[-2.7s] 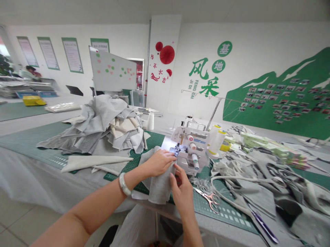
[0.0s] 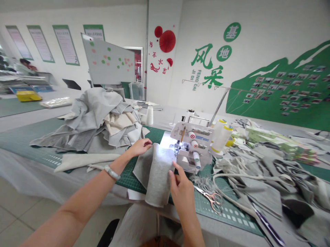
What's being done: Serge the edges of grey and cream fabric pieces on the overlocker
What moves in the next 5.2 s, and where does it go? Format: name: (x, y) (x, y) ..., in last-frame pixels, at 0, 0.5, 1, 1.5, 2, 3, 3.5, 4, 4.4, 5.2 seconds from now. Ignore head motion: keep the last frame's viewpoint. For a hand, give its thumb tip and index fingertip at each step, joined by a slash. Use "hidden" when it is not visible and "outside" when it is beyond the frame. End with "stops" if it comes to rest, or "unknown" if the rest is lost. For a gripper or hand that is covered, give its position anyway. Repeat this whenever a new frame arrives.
light grey fabric piece with serged edges: (157, 175) (157, 175) (148, 178) (148, 182) (147, 181) (152, 178) (153, 180) (151, 180) (149, 183) (144, 182)
left hand: (152, 146)/(153, 146) (138, 160)/(141, 156) (139, 154)/(141, 155) (167, 160)/(168, 160) (164, 158)/(167, 157) unknown

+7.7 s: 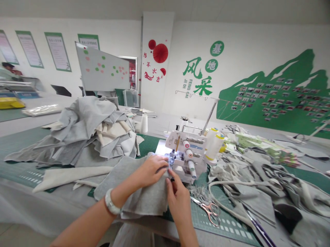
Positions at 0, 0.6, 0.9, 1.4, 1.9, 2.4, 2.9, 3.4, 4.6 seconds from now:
light grey fabric piece with serged edges: (140, 191) (133, 180) (131, 178) (133, 175) (133, 172) (136, 170) (136, 172) (135, 172) (141, 195)
left hand: (167, 170)/(170, 169) (167, 170)/(171, 166) (167, 173)/(171, 171) (167, 170)/(171, 168) (165, 167)/(169, 167) (165, 164)/(169, 160) (165, 161)/(167, 156) (163, 158)/(162, 155) (165, 136)/(163, 143)

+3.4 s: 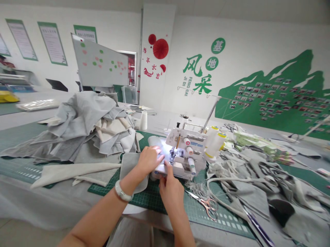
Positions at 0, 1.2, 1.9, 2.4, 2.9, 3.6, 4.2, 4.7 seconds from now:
light grey fabric piece with serged edges: (135, 168) (142, 191) (144, 190) (142, 191) (143, 191) (149, 191) (141, 198) (139, 203)
rose-gold scissors: (205, 204) (205, 204) (205, 204) (205, 204) (205, 204) (197, 197) (206, 205) (219, 200)
left hand: (164, 155)/(162, 152) (165, 133)/(164, 140) (181, 133)/(182, 136) (181, 131)/(181, 134) unknown
right hand: (164, 177)/(166, 163) (165, 181)/(164, 164) (165, 183)/(165, 164) (165, 182)/(165, 163) (165, 184)/(165, 163) (197, 193)/(193, 187) (218, 213)/(215, 214) (216, 203)/(223, 198)

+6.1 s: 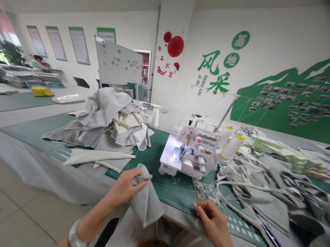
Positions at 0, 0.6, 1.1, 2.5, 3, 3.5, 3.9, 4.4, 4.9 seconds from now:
light grey fabric piece with serged edges: (145, 199) (115, 103) (116, 101) (118, 108) stops
rose-gold scissors: (197, 196) (193, 194) (204, 199) stops
grey fabric panel: outside outside outside outside outside (318, 193) (217, 211) (163, 212) (158, 225)
left hand: (146, 178)/(140, 179) (126, 122)/(116, 108) (129, 123)/(121, 114) (129, 167)/(128, 161) (129, 167)/(128, 165) (127, 167)/(128, 164) (157, 200)/(158, 181) (159, 181)/(159, 187) (162, 194)/(163, 201)
right hand: (195, 204)/(198, 212) (196, 202)/(197, 205) (212, 204)/(208, 198) (302, 201)/(307, 202) (308, 232)/(325, 244) outside (254, 200)/(245, 192) (190, 219)/(186, 208) (179, 206)/(178, 213)

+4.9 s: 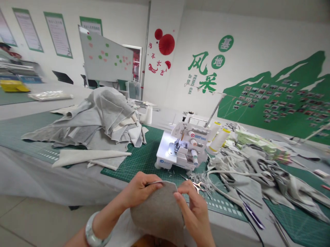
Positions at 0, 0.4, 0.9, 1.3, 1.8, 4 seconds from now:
grey fabric panel: (159, 211) (164, 196) (162, 164) (165, 167) (163, 165) (165, 163)
left hand: (162, 184)/(162, 191) (163, 169)/(162, 173) (165, 147)/(162, 148) (174, 156)/(178, 155) (174, 154)/(173, 154) (176, 121)/(175, 126)
right hand: (177, 192)/(176, 199) (181, 173)/(178, 183) (177, 158)/(175, 155) (174, 161)/(173, 154) (176, 158)/(174, 152) (176, 160)/(172, 155)

